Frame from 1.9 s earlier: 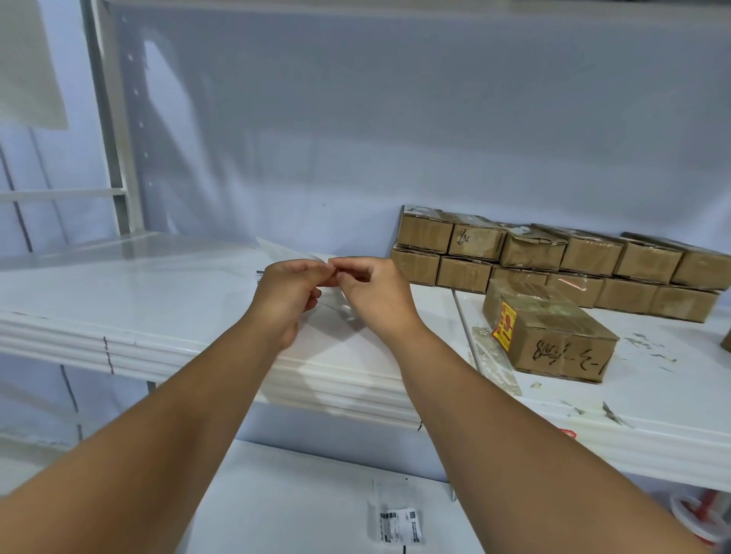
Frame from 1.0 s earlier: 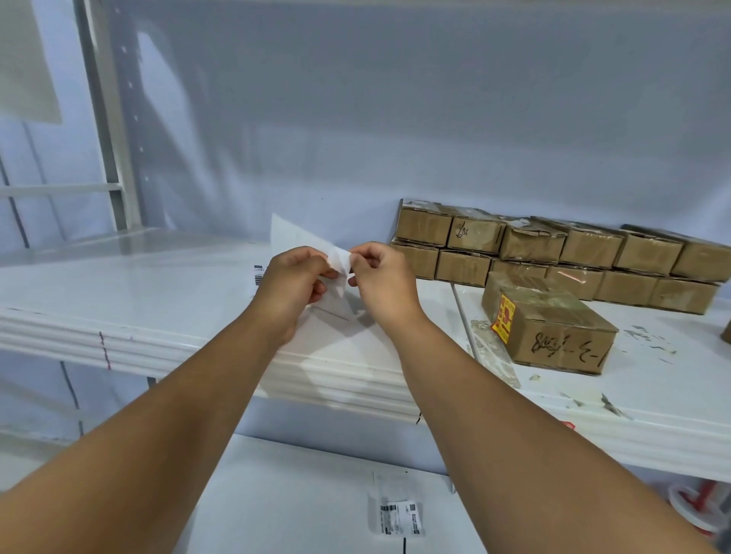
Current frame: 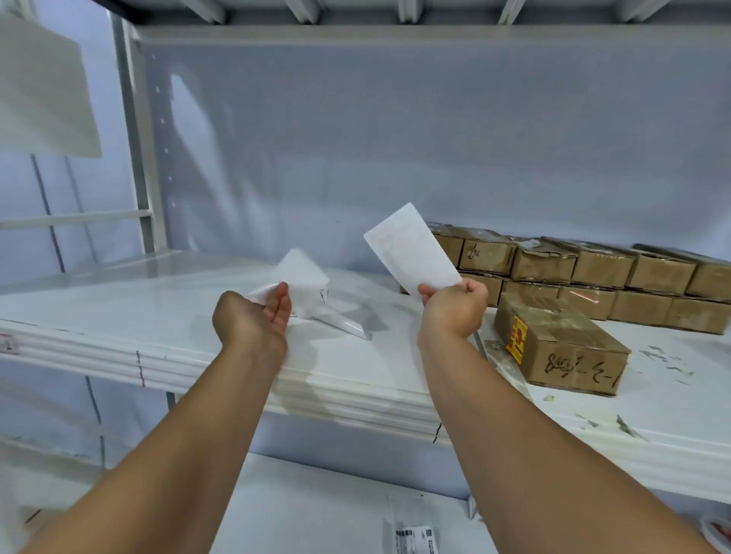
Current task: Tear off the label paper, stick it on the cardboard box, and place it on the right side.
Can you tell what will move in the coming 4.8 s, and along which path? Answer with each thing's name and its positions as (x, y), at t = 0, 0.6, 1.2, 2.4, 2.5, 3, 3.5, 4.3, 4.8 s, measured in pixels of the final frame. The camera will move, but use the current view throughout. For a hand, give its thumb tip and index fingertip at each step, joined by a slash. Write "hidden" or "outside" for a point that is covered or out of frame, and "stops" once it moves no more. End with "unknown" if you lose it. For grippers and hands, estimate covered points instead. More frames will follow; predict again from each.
white shipping label: (411, 251) (378, 250) (395, 234) (559, 296) (558, 301) (561, 302) stops
white label backing paper: (292, 281) (318, 301) hidden hidden hidden hidden hidden hidden hidden
left hand: (250, 305)/(262, 290) (272, 293)/(274, 283) (386, 261)/(368, 244) (527, 296)/(534, 286) (525, 298)/(528, 287) (534, 301)/(534, 291) (529, 298)/(530, 287) (548, 309)/(553, 304) (548, 309)/(551, 310)
right hand: (464, 286)/(453, 280) (409, 263)/(408, 254) (435, 252)/(429, 245) (579, 299)/(567, 288) (579, 304)/(563, 292) (582, 314)/(566, 290) (586, 320)/(569, 291) (580, 324)/(564, 291) (571, 321)/(553, 313)

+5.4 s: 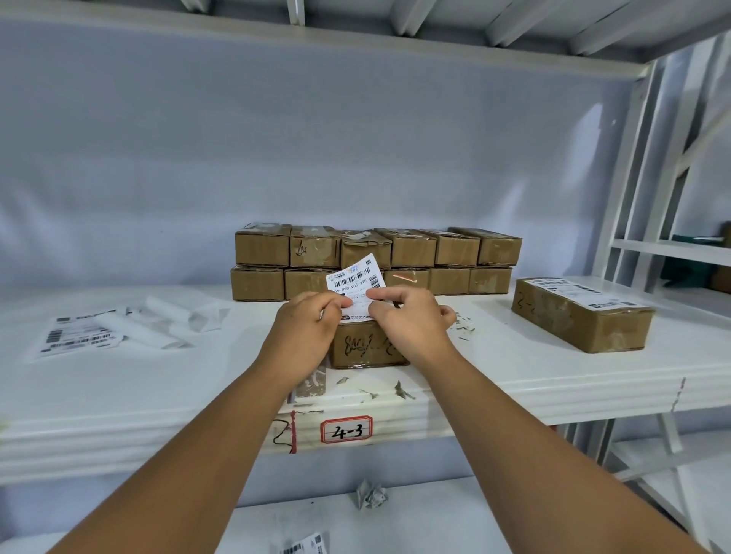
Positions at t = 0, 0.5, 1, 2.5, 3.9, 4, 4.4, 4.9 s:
white shipping label: (358, 288) (358, 288) (357, 301) (346, 301) (516, 297) (517, 296) (524, 296) (534, 295)
cardboard box with yellow sticker and handwriting: (364, 340) (364, 340) (364, 340) (350, 328) (522, 318) (522, 317) (527, 318) (535, 317)
left hand: (330, 296)/(351, 296) (331, 300)/(354, 303) (331, 298)/(354, 297) (332, 295)/(335, 283) (547, 319)/(525, 291) (549, 320)/(525, 288) (537, 339)/(506, 274) (453, 302)/(457, 287)
right hand: (373, 300)/(363, 289) (370, 298)/(367, 288) (376, 300)/(366, 299) (348, 309)/(355, 284) (602, 297)/(583, 297) (602, 298)/(583, 298) (610, 298)/(592, 295) (490, 292)/(471, 282)

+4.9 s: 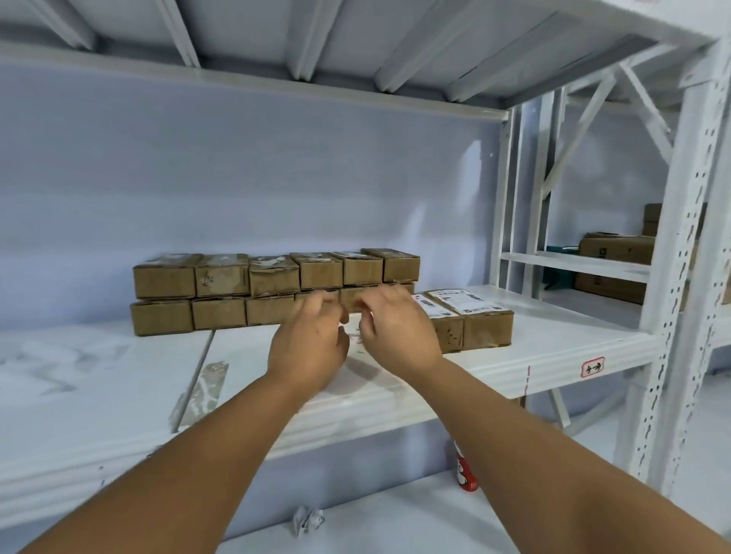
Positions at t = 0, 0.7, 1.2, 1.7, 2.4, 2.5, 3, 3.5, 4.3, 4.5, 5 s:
cardboard box with torn label residue: (166, 278) (166, 278) (166, 273) (156, 272) (179, 262) (203, 274) (252, 359) stops
left hand: (339, 320)/(344, 307) (164, 296)/(147, 264) (192, 290)/(169, 254) (185, 294)/(161, 262) (202, 310)/(181, 264) (218, 318)/(188, 264) (247, 355)/(237, 328) (102, 341)/(119, 331) outside outside outside
right hand: (367, 309)/(355, 301) (185, 305)/(176, 273) (203, 305)/(197, 278) (208, 305)/(201, 285) (200, 254)/(193, 262) (216, 269)/(215, 271) (254, 315)/(255, 333) (118, 310)/(117, 311) (39, 376)/(45, 363) (33, 375)/(27, 355) (33, 369)/(20, 361)

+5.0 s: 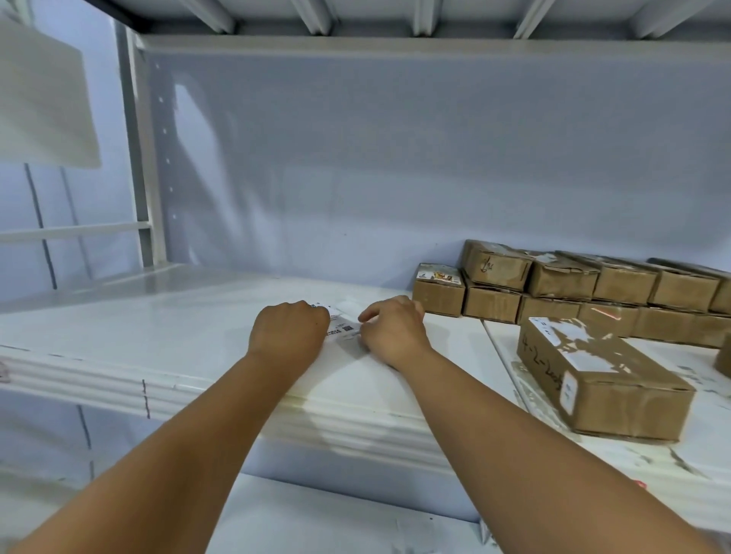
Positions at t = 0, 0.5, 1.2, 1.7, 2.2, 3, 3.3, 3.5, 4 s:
white shipping label: (339, 322) (339, 260) (521, 253) (597, 244) (593, 239) (631, 232) (628, 246) (640, 240) (634, 242)
left hand: (302, 319)/(310, 317) (362, 307)/(363, 299) (456, 253)/(452, 231) (672, 273)/(628, 235) (615, 303)/(614, 257) (584, 270)/(595, 256) (589, 273)/(593, 262) (593, 272)/(603, 259) (576, 271)/(590, 256)
right hand: (370, 323)/(357, 313) (365, 275)/(355, 277) (584, 239)/(588, 217) (642, 263)/(666, 251) (650, 269)/(658, 256) (607, 280)/(605, 262) (603, 281)/(585, 267) (598, 280)/(591, 268) (588, 281)/(583, 270)

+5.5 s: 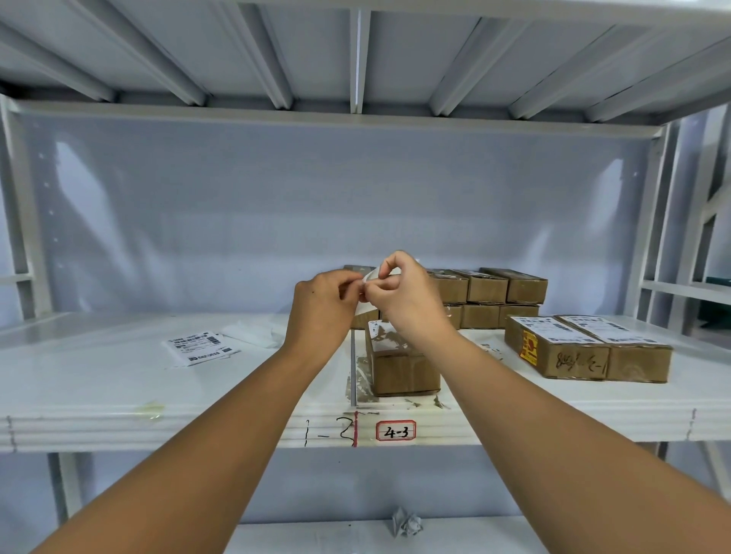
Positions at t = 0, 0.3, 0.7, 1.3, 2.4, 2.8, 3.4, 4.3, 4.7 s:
white shipping label: (371, 278) (353, 295) (316, 292) (253, 276) (194, 304) (198, 312) (298, 272) (408, 313) (409, 321)
white label backing paper: hidden (360, 283) (353, 287) (392, 270) (237, 329) hidden hidden (240, 360) (240, 360)
left hand: (356, 276)/(367, 278) (329, 273)/(345, 276) (285, 301)/(299, 296) (211, 303)/(213, 290) (159, 332)/(162, 325) (167, 332)/(171, 325) (218, 246)/(266, 256) (372, 306)/(388, 305) (374, 306)/(386, 301)
right hand: (367, 281)/(378, 277) (367, 285)/(356, 287) (368, 282)/(373, 286) (428, 270)/(414, 267) (253, 338)/(243, 316) (242, 321)/(235, 282) (318, 258)/(313, 265) (420, 304)/(415, 304) (417, 316)/(410, 312)

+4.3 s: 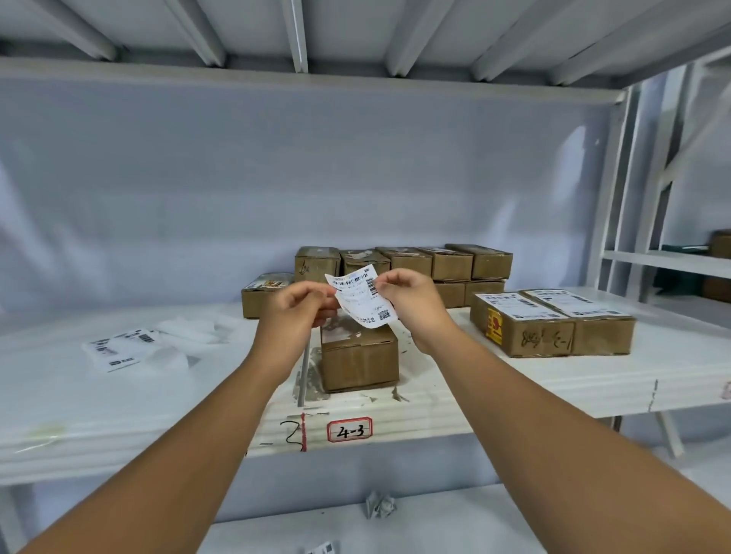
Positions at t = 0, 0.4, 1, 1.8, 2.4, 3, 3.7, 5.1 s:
white shipping label: (362, 297) (364, 306) (360, 315) (357, 313) (360, 312) (358, 306) (357, 309) (355, 324)
left hand: (320, 292)/(337, 290) (322, 292)/(336, 285) (319, 291)/(343, 305) (320, 304)/(337, 309) (333, 311)/(338, 309) (334, 318)/(340, 318) (337, 320)/(342, 320) (335, 312)/(342, 302)
right hand: (376, 286)/(370, 286) (374, 300)/(365, 296) (376, 302)/(364, 298) (375, 304)/(367, 297) (376, 312)/(367, 300) (372, 317)/(361, 307) (373, 323)/(358, 314) (358, 321)/(359, 302)

